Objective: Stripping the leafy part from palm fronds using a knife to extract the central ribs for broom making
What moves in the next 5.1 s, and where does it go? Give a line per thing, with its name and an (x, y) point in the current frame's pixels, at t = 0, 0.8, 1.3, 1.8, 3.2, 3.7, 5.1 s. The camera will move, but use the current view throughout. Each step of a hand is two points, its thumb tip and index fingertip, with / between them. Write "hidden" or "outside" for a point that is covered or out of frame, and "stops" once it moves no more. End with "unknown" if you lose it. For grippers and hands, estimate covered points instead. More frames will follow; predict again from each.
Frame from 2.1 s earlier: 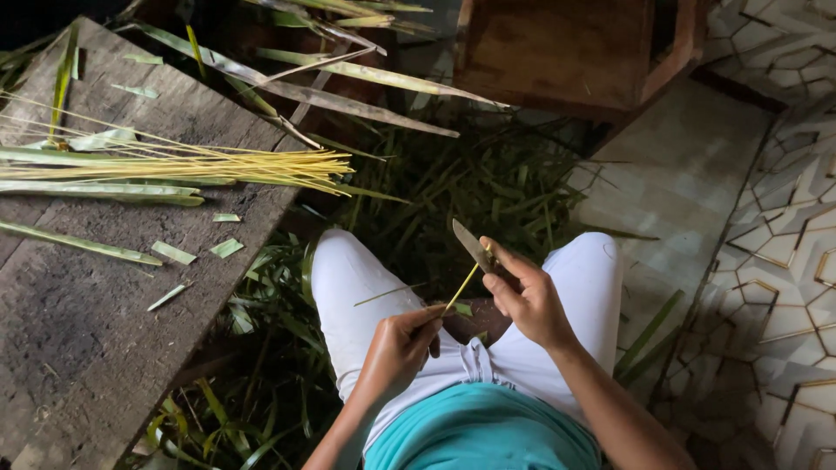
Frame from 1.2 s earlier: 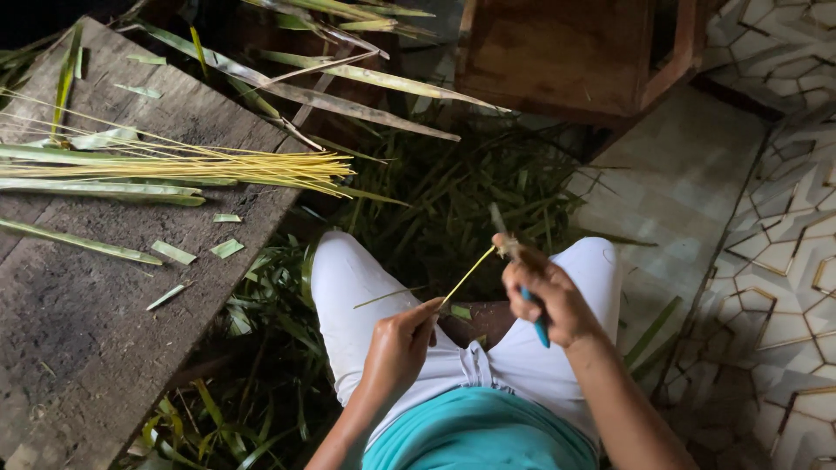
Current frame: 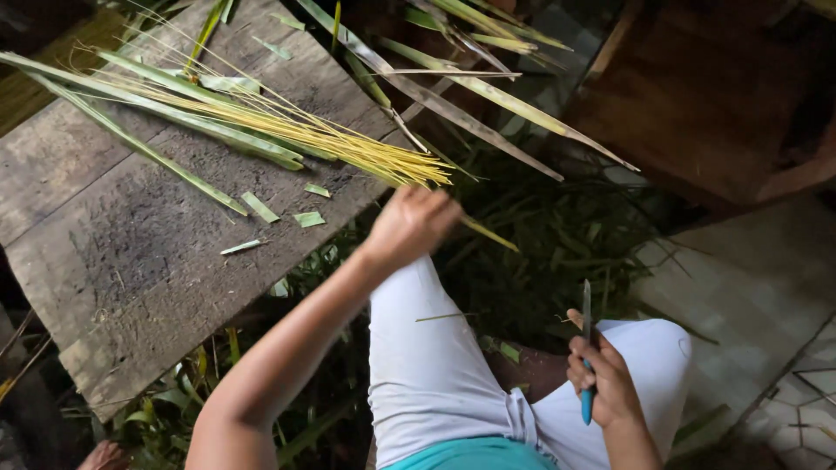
knife with blue handle: (587, 350) (575, 341) (563, 344) (556, 349) (538, 376) (537, 355) (553, 356)
long green palm leaf: (163, 112) (163, 112) (158, 120) (145, 150) (743, 274) (725, 252) (693, 251)
left hand: (443, 211)/(452, 204) (372, 145)/(377, 141) (291, 165)/(280, 171) (273, 205)/(258, 194) (525, 373)/(533, 384) (526, 375)/(538, 375) (509, 371)/(534, 339)
right hand: (583, 341)/(572, 315) (567, 332)/(558, 310) (556, 334)/(546, 312) (551, 338)/(540, 314) (539, 397)/(532, 354) (540, 380)/(537, 362) (552, 350)/(550, 329)

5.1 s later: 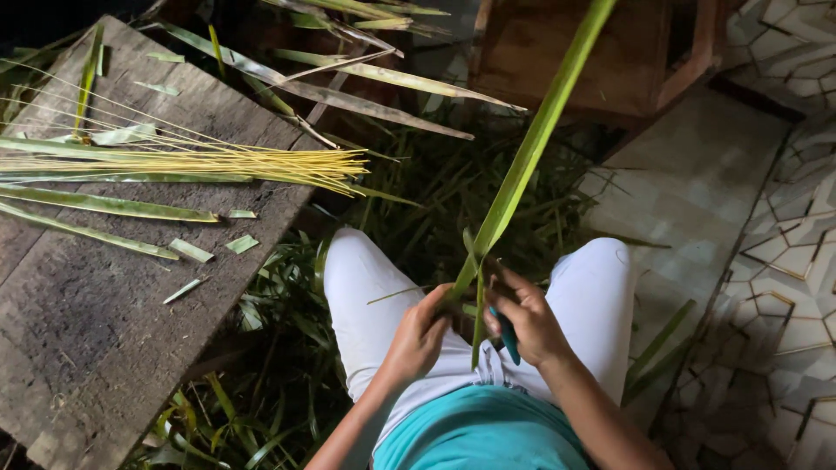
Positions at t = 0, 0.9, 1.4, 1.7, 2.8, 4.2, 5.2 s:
knife with blue handle: (490, 298) (513, 274) (481, 291) (509, 274) (487, 290) (528, 268) (498, 282)
long green palm leaf: (529, 157) (516, 217) (498, 221) (484, 261) (468, 275) (447, 294) (431, 296)
left hand: (449, 322)/(465, 286) (434, 332)/(445, 309) (461, 308)/(465, 266) (434, 332)/(445, 298) (470, 305)/(469, 274) (446, 311)/(455, 304) (441, 282)/(452, 302)
right hand: (488, 292)/(482, 273) (511, 267)/(505, 253) (473, 288)/(475, 262) (505, 267)/(504, 245) (479, 288)/(479, 268) (521, 255)/(526, 251) (495, 281)/(479, 252)

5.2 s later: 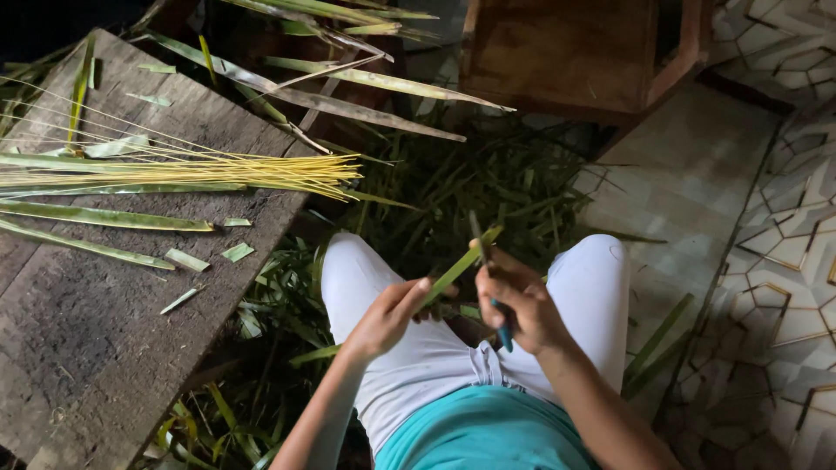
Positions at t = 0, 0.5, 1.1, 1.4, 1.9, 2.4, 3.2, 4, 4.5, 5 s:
knife with blue handle: (490, 281) (491, 312) (460, 308) (464, 303) (471, 303) (465, 298) (467, 294) (485, 290) (538, 237) (465, 313)
long green palm leaf: (425, 298) (425, 280) (444, 291) (447, 292) (448, 295) (442, 290) (448, 292) (433, 297) (406, 302) (425, 292)
left hand: (434, 283)/(446, 303) (441, 286)/(438, 284) (450, 290)/(451, 302) (452, 293)/(450, 310) (465, 313)/(456, 297) (448, 296)/(450, 291) (448, 298)/(453, 283) (434, 303)/(440, 288) (402, 308)/(405, 294) (437, 294)/(443, 278)
right hand: (487, 280)/(471, 252) (487, 304)/(482, 262) (455, 313)/(443, 301) (459, 316)/(453, 311) (467, 305)/(460, 308) (463, 305)/(451, 282) (464, 304)/(456, 285) (481, 294)/(475, 257) (528, 236)/(532, 194) (457, 308)/(450, 266)

